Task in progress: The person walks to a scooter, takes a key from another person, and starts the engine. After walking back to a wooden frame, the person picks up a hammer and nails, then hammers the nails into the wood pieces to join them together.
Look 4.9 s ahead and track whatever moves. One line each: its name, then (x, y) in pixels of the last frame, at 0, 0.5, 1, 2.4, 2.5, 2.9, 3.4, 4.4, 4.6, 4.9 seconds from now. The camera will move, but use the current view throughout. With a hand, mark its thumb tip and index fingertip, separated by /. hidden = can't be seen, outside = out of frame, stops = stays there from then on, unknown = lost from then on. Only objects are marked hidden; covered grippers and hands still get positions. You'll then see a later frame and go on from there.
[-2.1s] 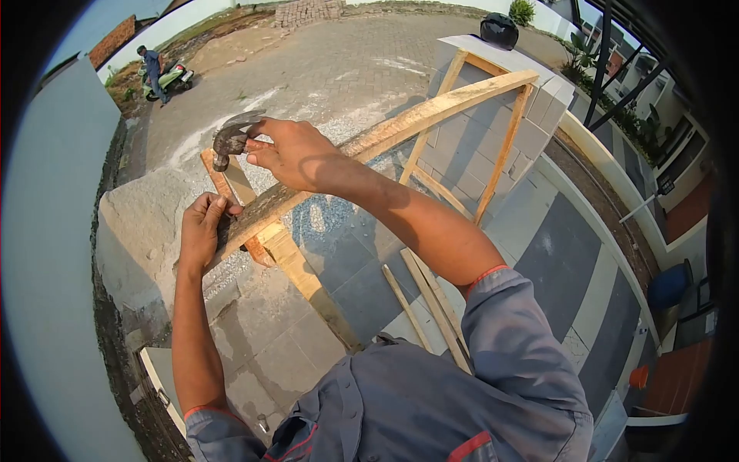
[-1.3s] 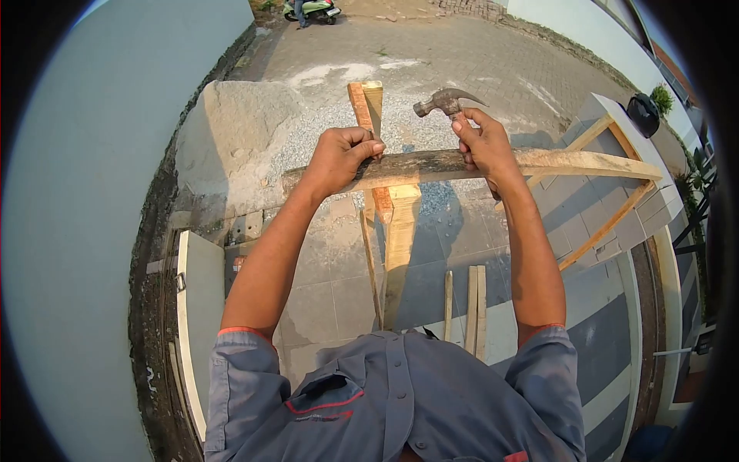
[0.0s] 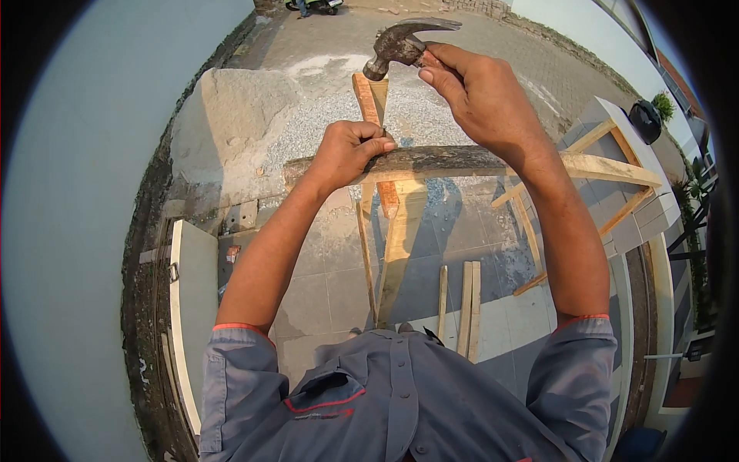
claw hammer: (416, 52) (407, 98) (438, 106) (451, 34) (501, 10) (515, 18) (440, 75) (430, 106) (557, 86) (470, 48)
small metal nail: (385, 134) (387, 140) hidden (388, 151) stops
left hand: (392, 145)/(384, 150) (393, 148)/(385, 152) (394, 155)/(384, 148) (387, 216)/(365, 157) (387, 216)/(364, 159) (388, 215)/(365, 161) (389, 210)/(365, 160) (389, 211)/(366, 163) (388, 212)/(367, 158) (389, 207)/(363, 127)
right hand: (427, 71)/(427, 74) (426, 99)/(431, 101) (452, 123)/(455, 127) (458, 58)/(458, 48) (465, 46)/(466, 37) (475, 49)/(477, 29) (440, 119)/(448, 103) (439, 114)/(445, 99) (545, 10)/(537, 22) (470, 68)/(471, 72)

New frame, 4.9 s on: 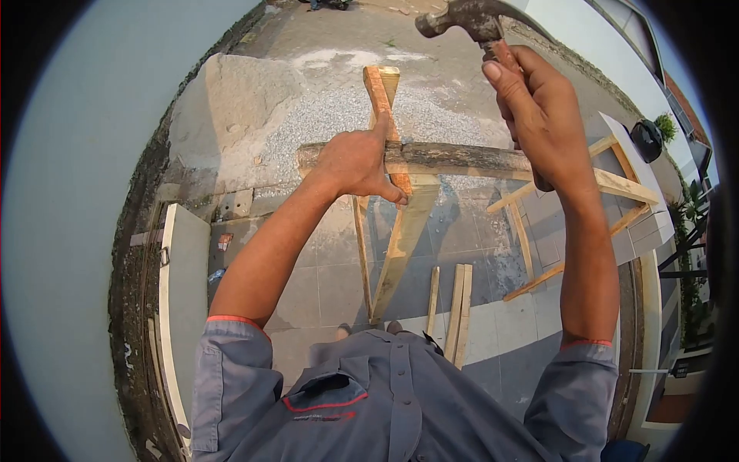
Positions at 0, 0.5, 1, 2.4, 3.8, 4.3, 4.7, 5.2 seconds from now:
claw hammer: (499, 52) (539, 25) (586, 17) (435, 145) (447, 260) (447, 345) (413, 428) (415, 383)
left hand: (396, 200)/(376, 119) (398, 200)/(376, 110) (396, 200)/(372, 109) (396, 200)/(378, 108) (392, 175)/(389, 150) (388, 177)/(390, 127) (416, 276)/(431, 242) (426, 390)/(419, 397)
right hand: (498, 70)/(496, 74) (530, 44)/(517, 43) (551, 46)/(539, 49) (450, 164)/(462, 156) (436, 268)/(436, 275) (435, 347)/(440, 355) (403, 424)/(405, 430) (413, 402)/(416, 397)

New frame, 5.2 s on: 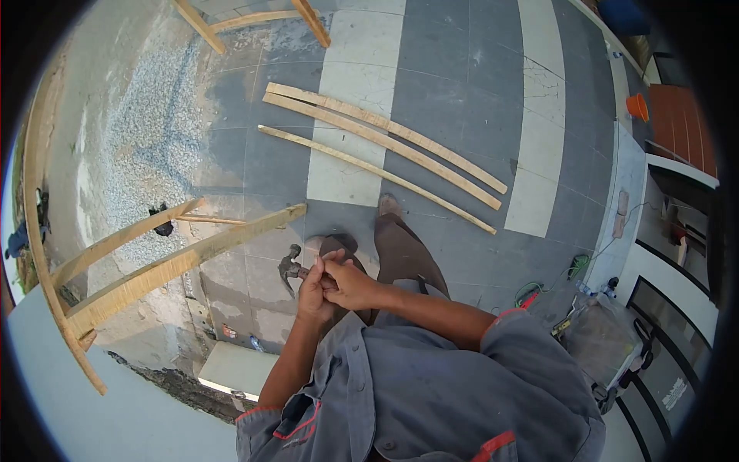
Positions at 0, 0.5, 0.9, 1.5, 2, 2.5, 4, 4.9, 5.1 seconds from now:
claw hammer: (303, 273) (335, 302) (336, 304) (325, 289) (288, 304) (210, 386) (130, 399) (116, 428) (114, 434)
long pale wooden plank: (383, 174) (383, 174) (360, 164) (362, 165) (349, 105) (56, 97) (58, 323) (55, 307) (46, 302)
left hand: (319, 258)/(338, 257) (340, 292)/(347, 302) (342, 296)/(350, 304) (331, 278)/(338, 286) (298, 291)/(302, 295) (197, 378)/(201, 372) (127, 409)/(123, 400) (130, 457)/(128, 458) (117, 431)/(109, 425)
right hand: (326, 285)/(327, 271) (408, 198)/(413, 186) (403, 188)/(404, 180) (427, 217)/(434, 205) (461, 273)/(473, 250) (415, 252)/(430, 219) (57, 301)/(47, 292) (50, 304)/(42, 305) (44, 301)/(35, 303)

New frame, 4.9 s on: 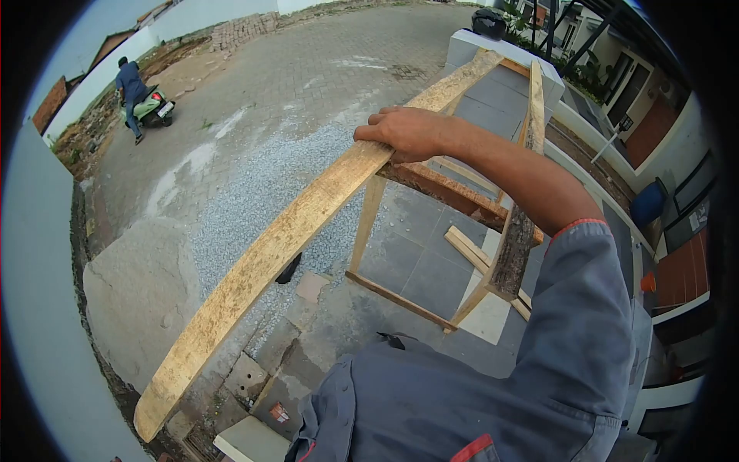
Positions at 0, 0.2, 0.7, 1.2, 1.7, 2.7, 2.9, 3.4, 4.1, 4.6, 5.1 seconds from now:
claw hammer: (132, 413) (109, 414) (215, 350) (250, 264) (352, 122) (379, 139) (381, 137) (377, 142) (353, 122) (416, 299) (466, 445)
long pale wooden plank: (358, 167) (362, 147) (390, 163) (411, 122) (432, 94) (447, 93) (450, 92) (470, 102) hidden hidden hidden
left hand: outside (132, 419)/(109, 388) (241, 347)/(241, 332) (279, 276)/(283, 253) (375, 134)/(375, 132) (398, 134)/(392, 136) (399, 134)/(394, 134) (398, 139)/(399, 139) (388, 117)/(389, 106) (439, 306)/(439, 303) (435, 438)/(450, 426)
right hand: (396, 159)/(363, 138) (398, 144)/(366, 119) (444, 109)/(420, 85) (443, 109)/(426, 90) (473, 79)/(453, 53) (478, 285)/(503, 228) (439, 329)/(459, 284) (427, 327)/(443, 296) (410, 340)/(428, 321) (370, 363)/(412, 329) (442, 455)/(448, 451)

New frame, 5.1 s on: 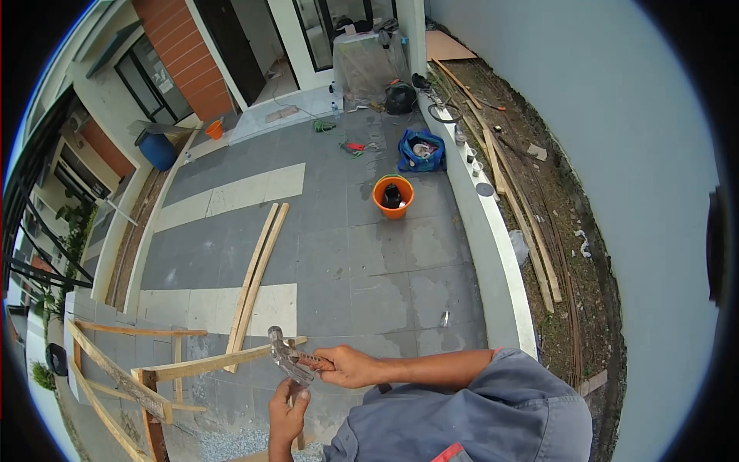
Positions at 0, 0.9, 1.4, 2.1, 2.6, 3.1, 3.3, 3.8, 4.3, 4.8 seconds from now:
claw hammer: (303, 359) (455, 355) (453, 347) (455, 353) (450, 347) (452, 347) (456, 344) (442, 325) (398, 332) (393, 346)
left hand: (308, 393)/(298, 379) (351, 441)/(357, 429) (350, 435)/(352, 426) (330, 430)/(326, 429) (337, 430)/(341, 425) (335, 443)/(332, 438) (343, 447)/(340, 443) outside/(360, 457) outside outside
right hand: (323, 374)/(318, 369) (462, 366)/(460, 360) (459, 361)/(456, 360) (464, 367)/(449, 351) (457, 360)/(453, 355) (460, 360)/(454, 354) (461, 354)/(456, 349) (458, 337)/(443, 330) (410, 343)/(412, 338) (396, 361)/(398, 355)

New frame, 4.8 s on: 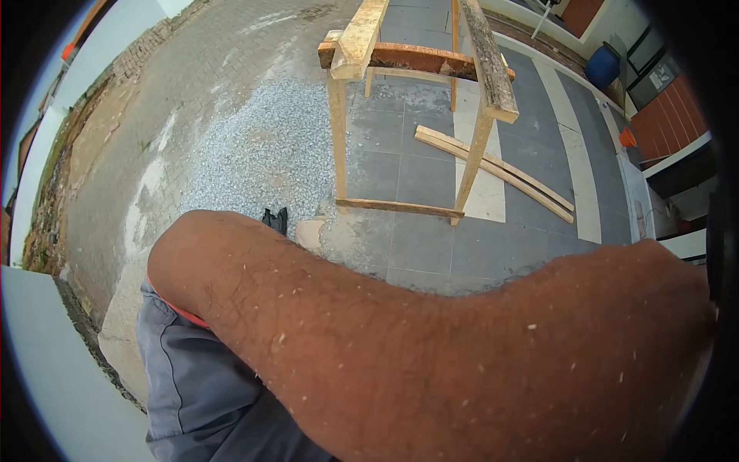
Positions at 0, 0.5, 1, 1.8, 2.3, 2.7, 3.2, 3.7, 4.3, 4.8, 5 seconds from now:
claw hammer: (461, 338) (449, 331) (448, 333) (461, 198) (410, 78) (392, 59) (380, 59) stops
left hand: (604, 403)/(614, 400) (612, 439)/(614, 434) (520, 282)/(524, 270) (294, 156)/(298, 154) (345, 10)/(345, 30) (366, 16)/(372, 36) stops
right hand: (448, 339)/(452, 342) (440, 342)/(445, 345) (441, 332)/(446, 333) (437, 180)/(439, 183) (384, 74)/(399, 69) (368, 57)/(380, 56) (352, 62)/(367, 57) stops

